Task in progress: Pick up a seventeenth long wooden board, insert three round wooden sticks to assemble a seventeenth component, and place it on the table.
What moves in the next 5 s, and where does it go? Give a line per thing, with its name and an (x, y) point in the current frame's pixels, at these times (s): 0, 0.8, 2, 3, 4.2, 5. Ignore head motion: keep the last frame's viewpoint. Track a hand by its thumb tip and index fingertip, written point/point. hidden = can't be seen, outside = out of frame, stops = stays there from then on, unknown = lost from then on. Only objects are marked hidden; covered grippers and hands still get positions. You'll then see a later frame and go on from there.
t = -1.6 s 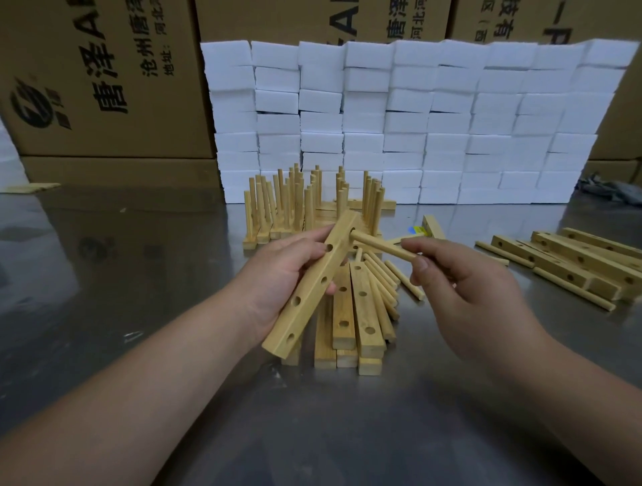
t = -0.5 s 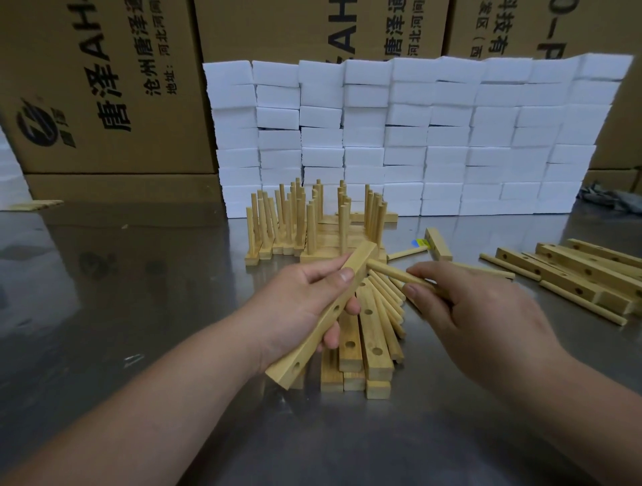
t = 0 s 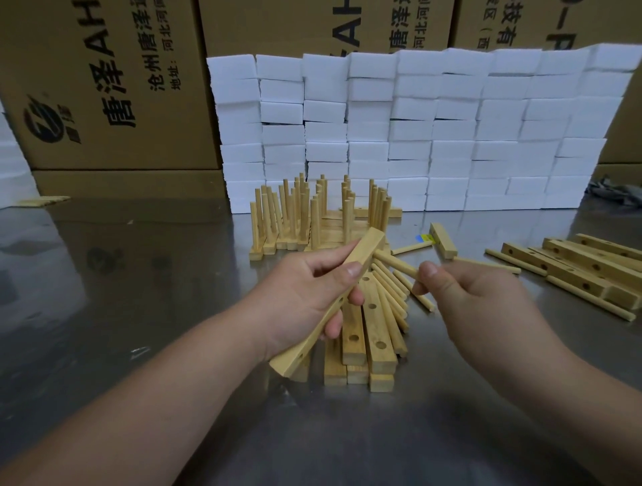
long wooden board with holes: (329, 301) (315, 250) (332, 249) (341, 252) (308, 245) (325, 244)
round wooden stick: (409, 270) (378, 221) (399, 216) (419, 230) (362, 214) (376, 188)
round wooden stick: (417, 294) (410, 287) (378, 264) (388, 268) (356, 249) (375, 218)
round wooden stick: hidden hidden hidden (395, 314) (393, 313) (367, 282)
left hand: (365, 264)/(381, 236) (311, 243)/(328, 264) (317, 248)/(340, 249) (334, 250)/(355, 234) (298, 245)/(312, 245) (314, 246)/(335, 243)
right hand: (423, 255)/(411, 296) (414, 299)/(401, 286) (408, 270)/(387, 248) (405, 281)/(391, 282) (391, 327)/(388, 313) (392, 290)/(358, 268)

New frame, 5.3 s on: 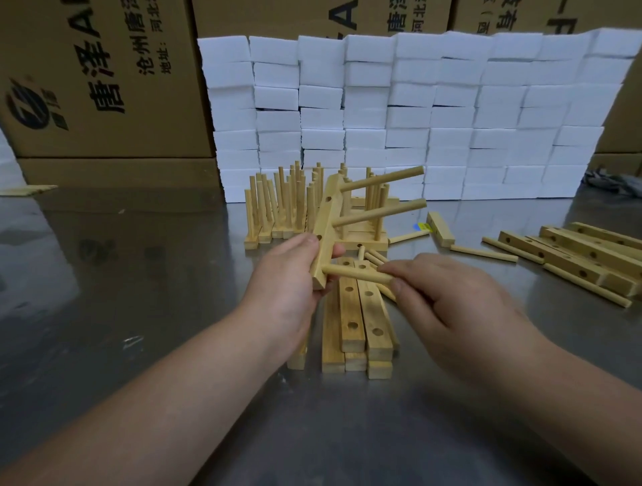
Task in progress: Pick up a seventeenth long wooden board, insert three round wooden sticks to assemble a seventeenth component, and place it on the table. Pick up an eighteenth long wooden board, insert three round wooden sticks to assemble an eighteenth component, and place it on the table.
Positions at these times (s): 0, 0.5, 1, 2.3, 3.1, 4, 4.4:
long wooden board with holes: (326, 230) (324, 220) (333, 215) (193, 244) (221, 240) (254, 237) (244, 233)
round wooden stick: (382, 178) (391, 178) (406, 179) hidden (220, 201) (247, 198) (246, 194)
round wooden stick: (379, 212) (383, 219) (394, 224) hidden (214, 209) hidden hidden
round wooden stick: (367, 275) (364, 278) (371, 285) (189, 215) (203, 216) (238, 206) (237, 205)
left hand: (314, 233)/(341, 231) (319, 236)/(338, 220) (339, 229)/(357, 221) (217, 249)/(211, 251) (209, 254)/(204, 261) (230, 234)/(231, 236) (233, 234)/(239, 234)
right hand: (382, 283)/(357, 268) (373, 277)/(365, 284) (383, 283)/(372, 308) (400, 270)/(388, 280) (396, 278)/(386, 292) (387, 288)/(371, 279) (403, 270)/(395, 283)

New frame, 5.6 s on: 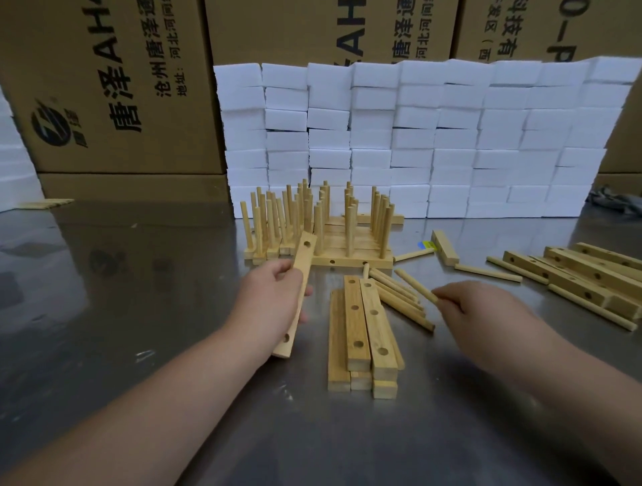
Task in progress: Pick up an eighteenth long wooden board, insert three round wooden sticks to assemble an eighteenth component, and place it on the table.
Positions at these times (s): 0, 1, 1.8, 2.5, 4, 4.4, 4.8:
long wooden board with holes: (296, 294) (332, 295) (336, 300) (346, 290) (323, 273) (326, 272) (333, 273)
round wooden stick: (419, 288) (403, 267) (417, 276) (415, 260) (365, 217) (378, 224) (392, 231)
round wooden stick: (406, 312) (406, 312) (406, 312) (406, 312) (402, 311) (381, 283) (379, 282)
left hand: (294, 262)/(306, 255) (351, 277)/(360, 239) (353, 268)/(371, 245) (358, 266)/(377, 231) (316, 266)/(335, 287) (316, 272)/(339, 269) (322, 272)/(345, 265)
right hand: (434, 288)/(418, 286) (434, 278)/(403, 259) (418, 292)/(402, 277) (431, 265)/(417, 278) (410, 317)/(419, 322) (402, 298)/(393, 298) (404, 297)/(387, 279)

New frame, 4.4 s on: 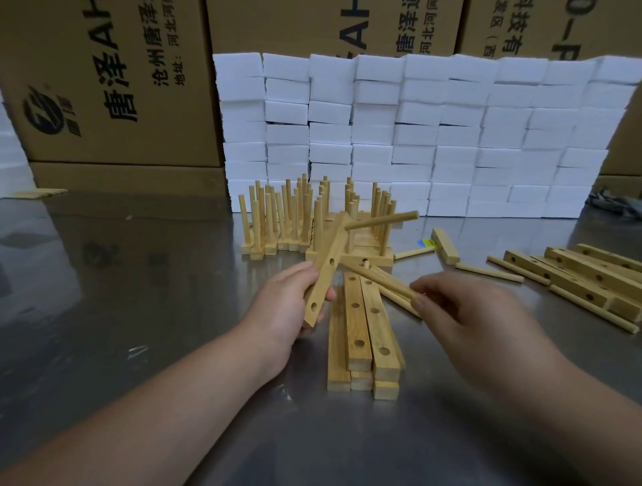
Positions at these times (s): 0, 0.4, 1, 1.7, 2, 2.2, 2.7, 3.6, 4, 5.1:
long wooden board with holes: (327, 269) (334, 269) (339, 268) (344, 259) (348, 260) (347, 260) (340, 258) (324, 263) (319, 254) (331, 246)
round wooden stick: (381, 220) (395, 228) (402, 234) (412, 233) (419, 232) (418, 233) (408, 228) (375, 217) (362, 204) (391, 213)
round wooden stick: (383, 281) (381, 280) (384, 281) (389, 278) (395, 276) (395, 276) (395, 273) (374, 252) (365, 235) (384, 252)
round wooden stick: hidden hidden hidden hidden hidden hidden (399, 286) (401, 290) (402, 274) (362, 299)
left hand: (316, 269)/(340, 266) (322, 269)/(346, 262) (325, 269)/(347, 254) (329, 264)/(347, 242) (332, 262)/(358, 247) (332, 262)/(353, 241) (328, 268)/(349, 251) (315, 273)/(337, 267) (311, 261)/(341, 265) (314, 249)/(334, 271)
right hand: (404, 297)/(395, 296) (408, 295)/(390, 277) (409, 291)/(390, 269) (412, 300)/(402, 289) (413, 287)/(407, 296) (421, 287)/(415, 303) (421, 277)/(402, 289) (430, 303)/(416, 297) (442, 270)/(424, 277) (382, 312)/(363, 288)

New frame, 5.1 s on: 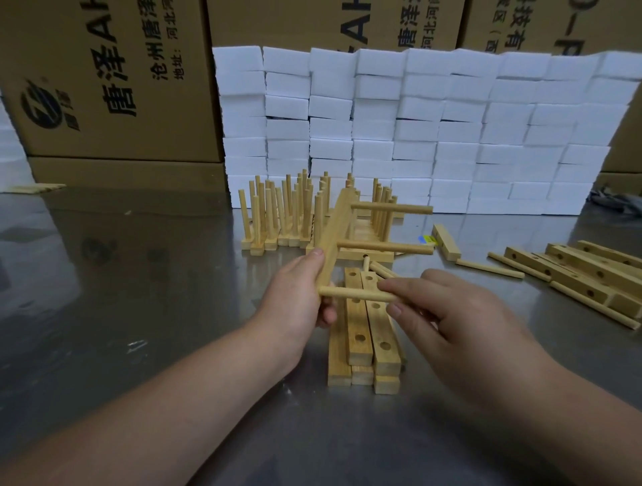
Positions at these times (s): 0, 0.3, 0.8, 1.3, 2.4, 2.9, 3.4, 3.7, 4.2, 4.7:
long wooden board with holes: (332, 240) (331, 239) (341, 230) (340, 217) (251, 274) (240, 279) (240, 281) (251, 271) (266, 260) (266, 253)
round wooden stick: (392, 207) (390, 203) (407, 188) (412, 174) (218, 224) (241, 240) (212, 232) (219, 228) (235, 221) (234, 219)
round wooden stick: (385, 246) (386, 244) (399, 237) (402, 230) (251, 233) (263, 251) (234, 236) (246, 235) (261, 227) (263, 221)
round wooden stick: (363, 294) (362, 295) (371, 299) (376, 295) (288, 243) (289, 265) (260, 256) (279, 243) (291, 234) (296, 226)
left hand: (315, 244)/(335, 266) (309, 239)/(332, 252) (315, 236)/(336, 240) (340, 244)/(345, 272) (280, 270)/(280, 279) (255, 269)/(232, 262) (240, 277)/(238, 290) (261, 277)/(264, 273) (282, 275)/(274, 254) (287, 267)/(279, 246)
right hand: (383, 306)/(364, 283) (379, 303)/(366, 288) (378, 302)/(369, 305) (382, 308)/(361, 295) (395, 311)/(378, 307) (390, 319)/(372, 321) (390, 320)/(373, 328) (390, 322)/(372, 328) (387, 321)/(370, 328) (383, 328)/(369, 337)

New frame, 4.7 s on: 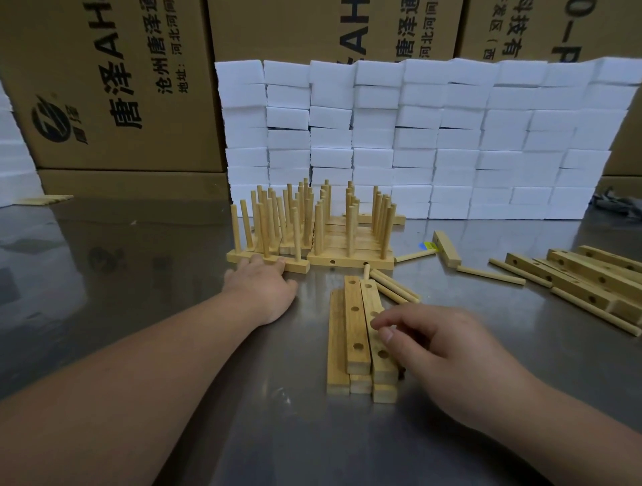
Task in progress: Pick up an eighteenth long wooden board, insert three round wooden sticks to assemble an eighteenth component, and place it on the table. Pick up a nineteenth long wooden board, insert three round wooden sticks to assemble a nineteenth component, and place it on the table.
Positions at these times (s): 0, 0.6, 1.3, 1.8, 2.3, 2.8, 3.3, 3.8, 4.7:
long wooden board with holes: (356, 324) (356, 324) (356, 324) (356, 324) (357, 326) (340, 326) (342, 316) (341, 305) (332, 287)
left hand: (289, 276)/(280, 254) (292, 275)/(282, 252) (290, 266)/(295, 287) (349, 294)/(337, 279) (375, 303)/(348, 286) (364, 304)/(357, 309) (359, 294)/(354, 279) (356, 288)/(344, 260) (343, 273)/(339, 248)
right hand: (379, 337)/(366, 347) (381, 337)/(364, 347) (404, 293)/(395, 298) (519, 266)/(539, 249) (499, 295)/(507, 276) (540, 297)/(550, 297) (550, 308)/(565, 306) (540, 301)/(544, 299) (513, 258)/(513, 272)

